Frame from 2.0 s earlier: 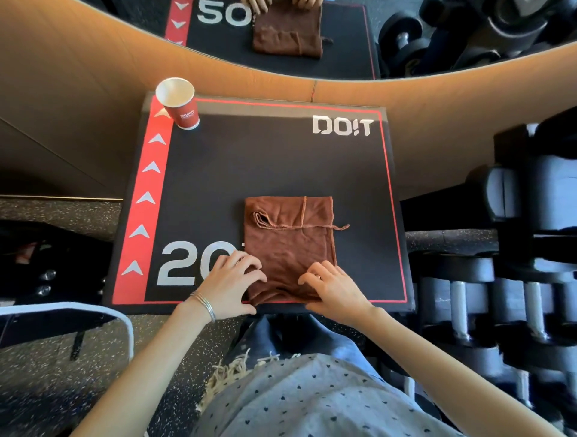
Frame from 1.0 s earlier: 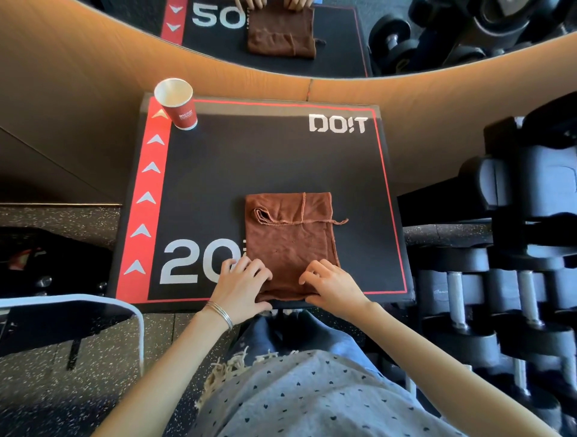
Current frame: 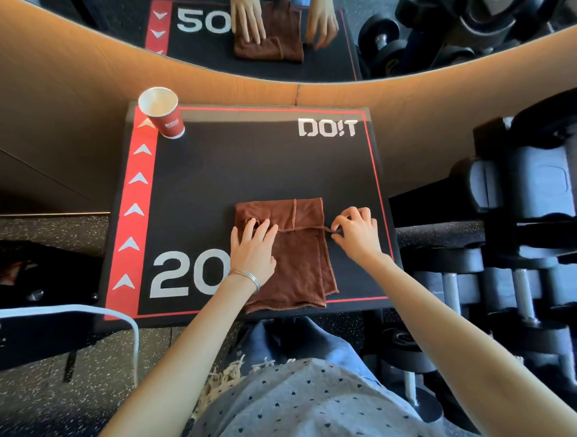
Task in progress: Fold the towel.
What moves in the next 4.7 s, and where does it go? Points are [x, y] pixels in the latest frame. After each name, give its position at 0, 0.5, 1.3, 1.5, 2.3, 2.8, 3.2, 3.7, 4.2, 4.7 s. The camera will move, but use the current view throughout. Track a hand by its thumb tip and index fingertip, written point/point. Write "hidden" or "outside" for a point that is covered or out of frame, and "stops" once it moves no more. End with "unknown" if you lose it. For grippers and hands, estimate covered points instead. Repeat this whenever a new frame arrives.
brown towel: [284, 255] [281, 254] [283, 254] [283, 254] [282, 255] [281, 255] [281, 255] [282, 252] [282, 252] [280, 241]
left hand: [272, 251]/[274, 220] [261, 248]/[258, 222] [245, 230]/[247, 221] [244, 229]/[243, 224] [235, 236]/[239, 232] [258, 263]/[262, 236] [268, 323]/[268, 302] [254, 286]/[261, 277] [262, 300]/[258, 290] [251, 274]/[256, 265]
right hand: [335, 233]/[335, 226] [307, 244]/[301, 241] [314, 230]/[313, 223] [311, 227]/[310, 222] [318, 232]/[316, 232] [318, 251]/[311, 236] [307, 314]/[305, 294] [323, 281]/[308, 280] [310, 305]/[309, 284] [307, 265]/[306, 255]

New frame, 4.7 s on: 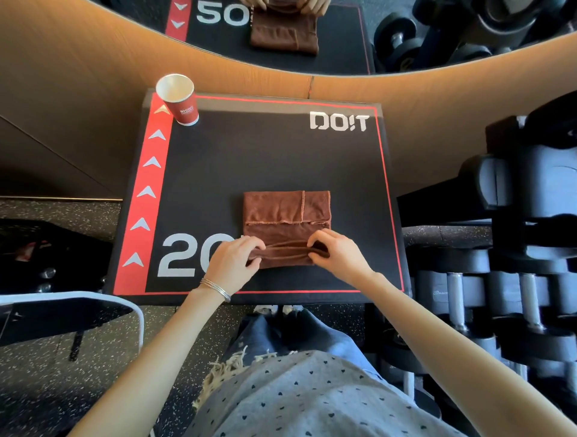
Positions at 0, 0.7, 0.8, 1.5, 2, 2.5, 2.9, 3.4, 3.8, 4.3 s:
brown towel: [287, 229] [287, 217] [286, 216] [288, 215] [287, 213] [290, 246] [289, 239] [290, 238] [297, 226] [319, 188]
left hand: [256, 259]/[262, 250] [256, 201]/[259, 198] [255, 199]/[258, 197] [257, 245]/[261, 232] [253, 232]/[257, 225] [253, 231]/[259, 228] [249, 215]/[255, 208] [251, 277]/[268, 249] [261, 248]/[280, 231] [295, 195]/[311, 180]
right hand: [311, 253]/[311, 245] [307, 201]/[307, 194] [306, 200]/[306, 192] [312, 239]/[313, 226] [316, 227]/[314, 219] [319, 237]/[317, 237] [325, 218]/[319, 209] [310, 276]/[306, 249] [326, 255]/[316, 236] [344, 203]/[335, 184]

